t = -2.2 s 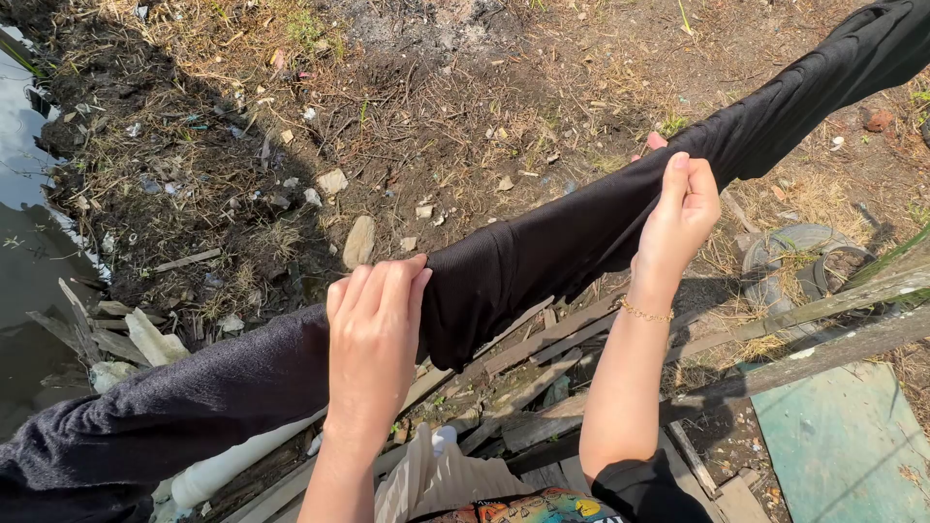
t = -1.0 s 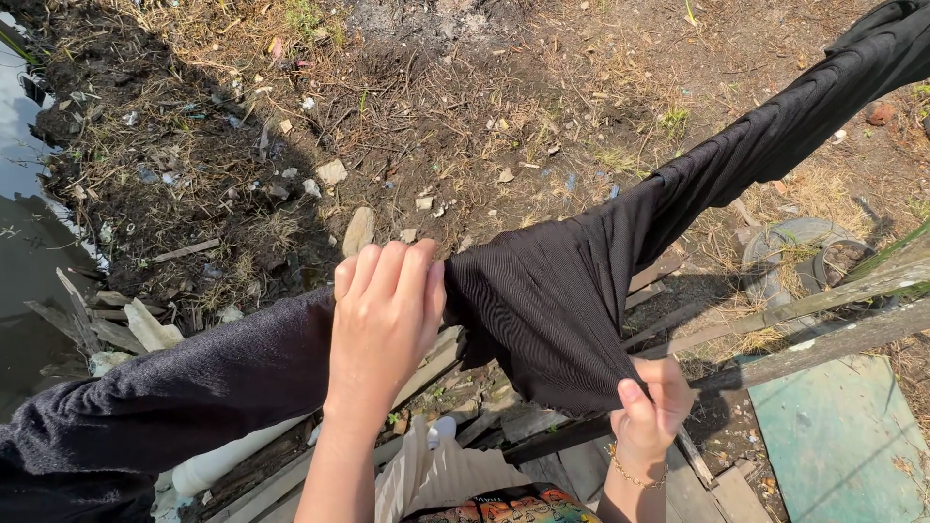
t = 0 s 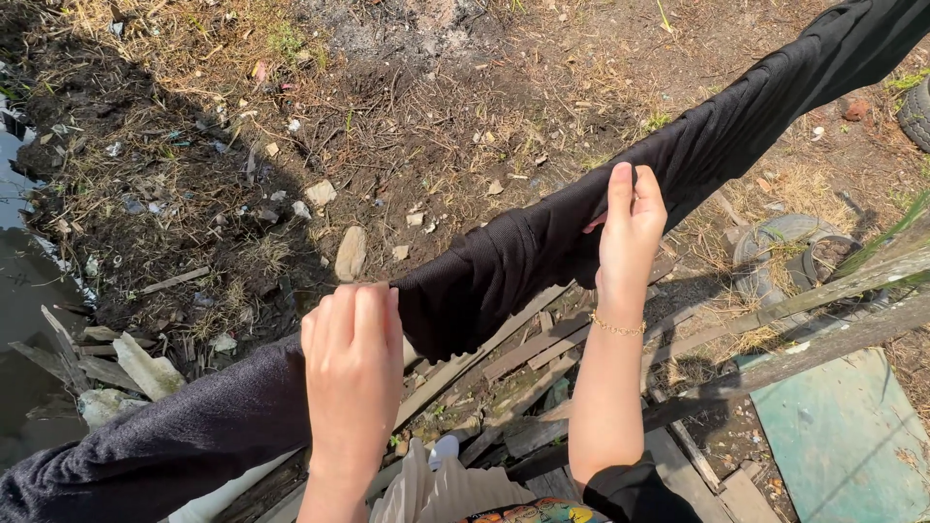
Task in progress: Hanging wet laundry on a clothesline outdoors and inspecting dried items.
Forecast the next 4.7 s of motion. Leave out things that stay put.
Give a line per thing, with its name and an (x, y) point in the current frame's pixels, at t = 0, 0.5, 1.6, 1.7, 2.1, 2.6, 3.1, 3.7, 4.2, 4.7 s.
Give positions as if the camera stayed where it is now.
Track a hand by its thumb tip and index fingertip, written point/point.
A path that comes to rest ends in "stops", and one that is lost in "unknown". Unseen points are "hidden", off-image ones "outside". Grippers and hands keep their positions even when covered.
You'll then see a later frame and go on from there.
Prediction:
black ribbed shirt: (639, 189) (634, 200) (637, 202) (639, 202) (676, 171) (686, 173) (697, 170) (568, 277) stops
left hand: (395, 297)/(383, 301) (422, 289)/(405, 277) (418, 290)/(408, 272) (416, 297)/(410, 261) (399, 309)/(388, 314) (425, 299)/(402, 291) (414, 326)/(415, 296) (450, 333)/(432, 278) (437, 492)/(410, 448) outside
right hand: (626, 165)/(615, 194) (683, 153)/(672, 162) (560, 320)/(562, 305) (596, 276)/(595, 247) (614, 182)/(601, 174) (612, 207)/(581, 168) (648, 183)/(627, 162) (571, 319)/(559, 250) (502, 406)/(497, 385) (377, 501)/(379, 464)

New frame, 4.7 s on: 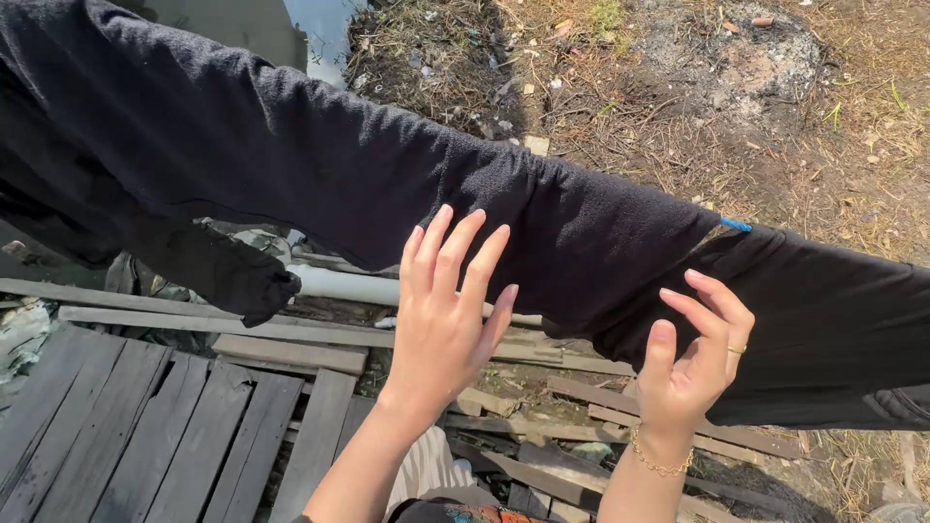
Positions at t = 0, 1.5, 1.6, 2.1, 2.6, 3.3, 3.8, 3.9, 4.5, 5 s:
dark sweat shorts with white pockets: (385, 182) (359, 165) (377, 147) (361, 150) (347, 157) (390, 193) (416, 196) (416, 186) (438, 128) (490, 59)
left hand: (509, 289)/(501, 227) (506, 181)/(507, 144) (489, 168)/(489, 111) (500, 243)/(517, 222) (457, 221)/(499, 178) (362, 166)/(380, 135) (348, 147)/(379, 124) (345, 137)/(378, 110) (373, 33)/outside outside
right hand: (659, 315)/(666, 298) (658, 155)/(646, 192) (694, 185)/(664, 205) (490, 284)/(563, 224) (539, 272)/(550, 261) (518, 289)/(527, 268) (534, 277)/(549, 251) (569, 273)/(568, 253) (684, 241)/(692, 223) (642, 117)/(765, 57)

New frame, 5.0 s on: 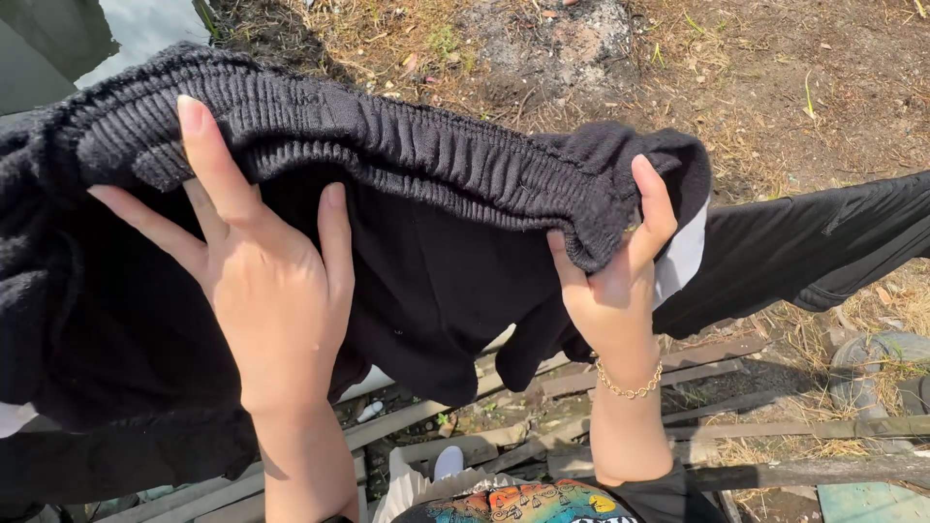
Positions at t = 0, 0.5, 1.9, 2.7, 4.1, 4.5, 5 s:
dark sweat shorts with white pockets: (385, 232) (422, 317) (409, 349) (405, 348) (467, 357) (433, 336) (461, 314)
left hand: (318, 204)/(197, 145) (354, 238)/(331, 205) (241, 397)/(200, 356) (137, 442)/(41, 471) (310, 387)/(301, 373) (311, 349)/(271, 312) (411, 356)/(392, 298)
right hand: (551, 228)/(638, 165) (424, 294)/(412, 262) (386, 341)/(386, 312) (383, 339)/(386, 312) (434, 395)/(477, 358) (505, 342)/(545, 333) (550, 330)/(604, 318)

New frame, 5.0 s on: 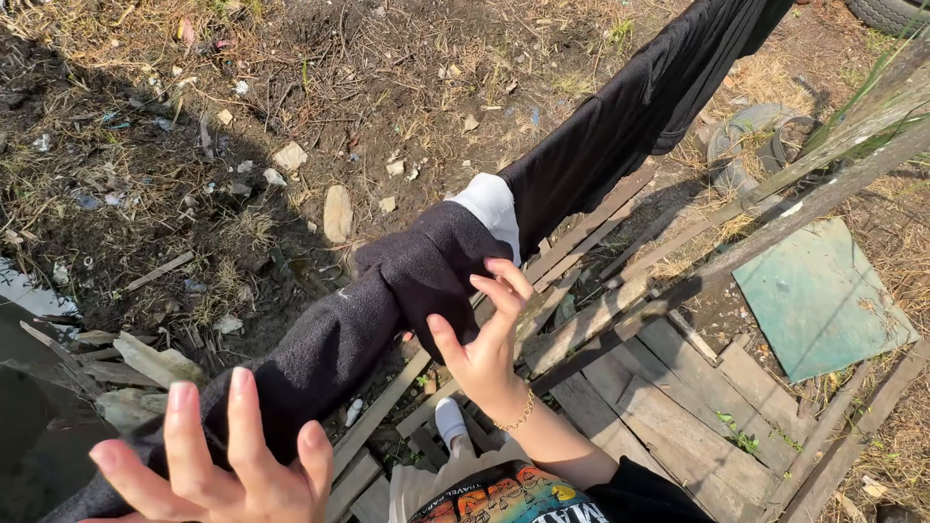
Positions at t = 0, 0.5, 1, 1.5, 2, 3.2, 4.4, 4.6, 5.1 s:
left hand: (302, 422)/(236, 384) (305, 367)/(250, 353) (456, 376)/(465, 350) (572, 377)/(590, 352) (675, 431)/(690, 418) outside outside outside unknown
right hand: (436, 310)/(478, 277) (437, 311)/(459, 277) (496, 312)/(499, 299) (570, 340)/(572, 329) (667, 409)/(669, 398) outside outside outside unknown

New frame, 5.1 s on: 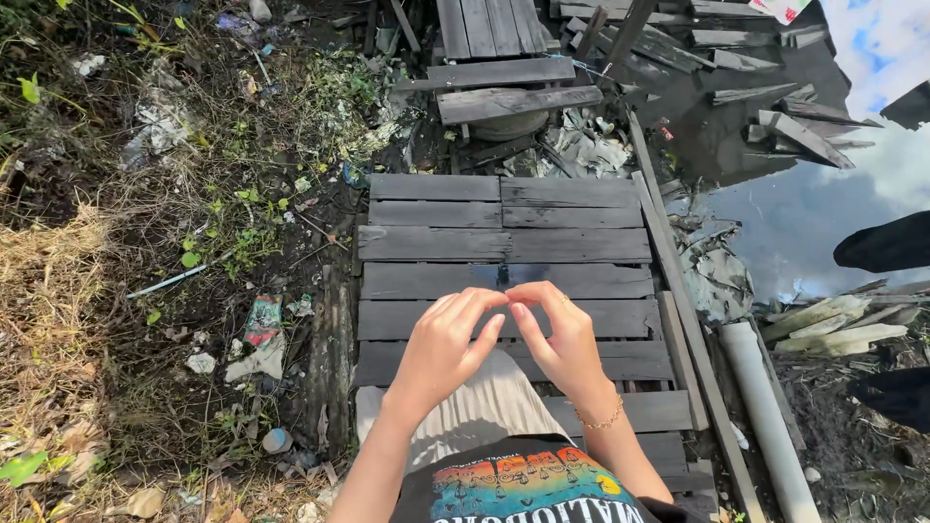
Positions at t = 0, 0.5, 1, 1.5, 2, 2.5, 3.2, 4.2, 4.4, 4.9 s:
left hand: (501, 322)/(500, 304) (458, 106)/(455, 94) outside outside outside outside outside outside outside outside
right hand: (516, 307)/(515, 297) (471, 107)/(470, 99) outside outside outside outside outside outside outside outside

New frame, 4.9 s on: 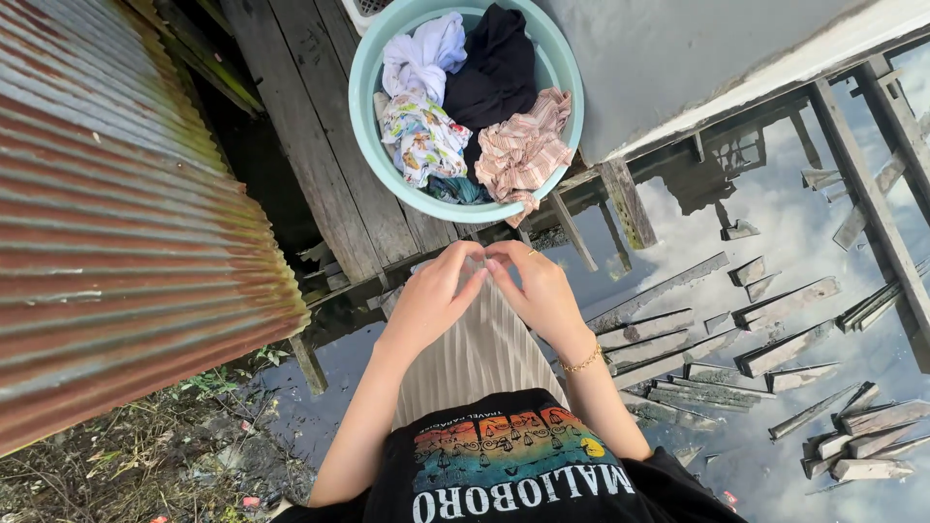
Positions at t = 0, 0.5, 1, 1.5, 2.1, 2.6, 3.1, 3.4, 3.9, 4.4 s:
black waffle-knit garment: (491, 73) (491, 73) (491, 73) (491, 73) (491, 73) (495, 72) (514, 50) (544, 47) (594, 65) (682, 237)
left hand: (483, 275)/(477, 255) (473, 164)/(471, 155) (457, 128)/(439, 135) (450, 128)/(439, 119) (439, 140)/(417, 133) (432, 130)/(398, 112) (440, 134)/(414, 117) (442, 135)/(415, 117) (484, 165)/(475, 127) (530, 220)/(538, 186)
right hand: (489, 266)/(491, 250) (501, 163)/(501, 159) (476, 145)/(478, 135) (493, 160)/(525, 112) (464, 119)/(502, 55) (512, 119)/(506, 74) (544, 47)/(561, 22) (593, 49)/(608, 30) (696, 83)/(674, 50) (763, 232)/(746, 179)

